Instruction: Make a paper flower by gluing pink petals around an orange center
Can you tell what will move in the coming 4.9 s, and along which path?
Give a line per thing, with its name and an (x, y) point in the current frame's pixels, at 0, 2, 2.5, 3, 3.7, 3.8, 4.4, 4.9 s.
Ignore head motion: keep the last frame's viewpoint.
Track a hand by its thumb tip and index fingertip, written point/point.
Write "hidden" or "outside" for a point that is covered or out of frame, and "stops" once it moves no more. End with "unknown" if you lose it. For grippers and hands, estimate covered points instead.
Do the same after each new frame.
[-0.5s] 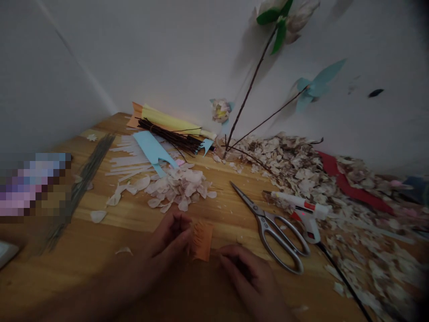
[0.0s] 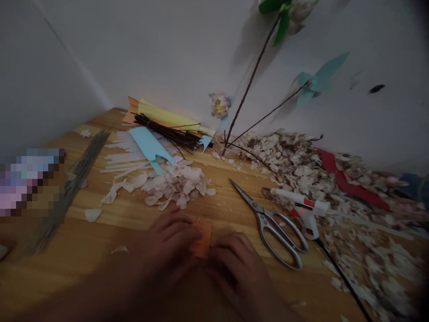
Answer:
left hand: (190, 248)/(201, 240) (193, 257)/(201, 257) unknown
right hand: (212, 264)/(207, 259) (215, 256)/(207, 257) (212, 258)/(205, 259) (213, 257)/(210, 264) (210, 255)/(205, 255) (209, 256)/(205, 254) (209, 260)/(205, 258) (210, 254)/(204, 255)

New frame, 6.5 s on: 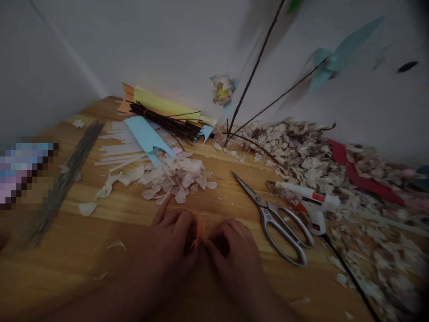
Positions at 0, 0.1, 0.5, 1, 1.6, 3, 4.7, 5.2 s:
orange fringed paper: (200, 229) (200, 229) (199, 230) (198, 229) (192, 223) (195, 228) stops
left hand: (192, 236)/(195, 235) (192, 235)/(195, 234) (190, 236)/(194, 234) (190, 236)/(193, 234) (194, 235)/(200, 238) (192, 230)/(195, 218) (184, 227)/(182, 218) (187, 232)/(190, 225)
right hand: (209, 238)/(211, 243) (211, 237)/(212, 242) (209, 245)/(202, 243) (206, 244)/(201, 242) (206, 244)/(202, 240) (209, 240)/(199, 238) (204, 244)/(197, 243) (203, 245)/(198, 244)

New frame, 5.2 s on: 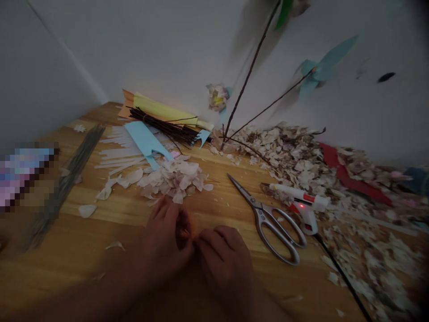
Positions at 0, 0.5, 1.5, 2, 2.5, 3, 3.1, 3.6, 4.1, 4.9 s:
left hand: (184, 233)/(186, 226) (179, 228)/(180, 223) (185, 238)/(195, 239) (183, 243)/(198, 239) (182, 241)/(198, 235) (188, 244)/(203, 236) (187, 244)/(201, 234) (178, 240)/(192, 226) (185, 241)/(199, 240) (183, 240)/(191, 236)

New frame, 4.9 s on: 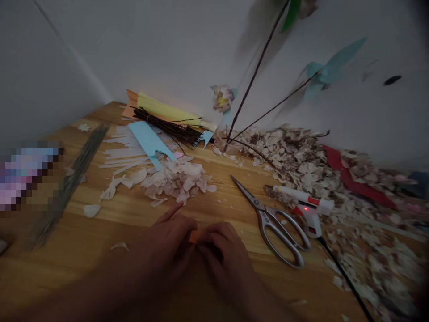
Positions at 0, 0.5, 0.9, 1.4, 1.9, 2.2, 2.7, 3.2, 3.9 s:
left hand: (187, 241)/(196, 237) (185, 246)/(197, 243) (187, 241)/(197, 242) (189, 236)/(194, 242) (183, 235)/(194, 236) (182, 239)/(194, 235) (192, 240)/(207, 242) (187, 237)/(201, 231) (191, 231)/(200, 234)
right hand: (204, 246)/(197, 246) (205, 245)/(197, 249) (207, 241)/(200, 248) (210, 239)/(204, 244) (202, 245)/(196, 255) (201, 242)/(197, 249) (206, 241)/(202, 243) (207, 242)/(202, 245) (204, 235)/(200, 240)

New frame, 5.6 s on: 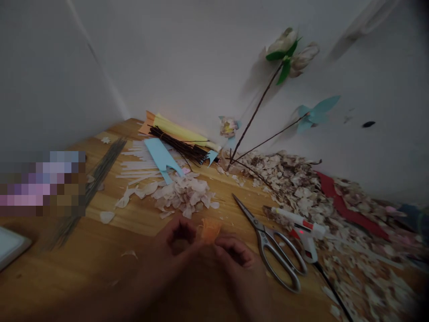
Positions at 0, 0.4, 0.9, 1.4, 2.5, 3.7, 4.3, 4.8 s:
orange fringed paper: (209, 233) (214, 229) (205, 232) (207, 234) (208, 240) (213, 240) (215, 251) (216, 245)
left hand: (202, 239)/(196, 237) (204, 246)/(210, 238) (201, 245)/(206, 245) (208, 248)/(208, 254) (209, 253)/(198, 254) (210, 254)/(208, 254) (198, 258)/(209, 261) (203, 254)/(210, 258)
right hand: (215, 246)/(214, 248) (223, 243)/(215, 243) (218, 248)/(208, 248) (217, 248)/(210, 253) (213, 252)/(226, 242) (233, 239)/(241, 225) (203, 256)/(216, 231) (207, 253)/(217, 229)

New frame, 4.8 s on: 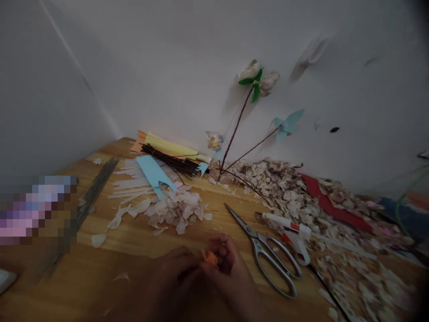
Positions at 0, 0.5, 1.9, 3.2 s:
orange fringed paper: (210, 259) (205, 262) (214, 264) (213, 272)
left hand: (199, 269)/(206, 273) (198, 269)/(202, 272) (212, 277)/(214, 273) (213, 281)/(207, 288)
right hand: (201, 268)/(210, 242) (206, 256)/(214, 239) (205, 284)/(209, 235) (211, 259)/(215, 240)

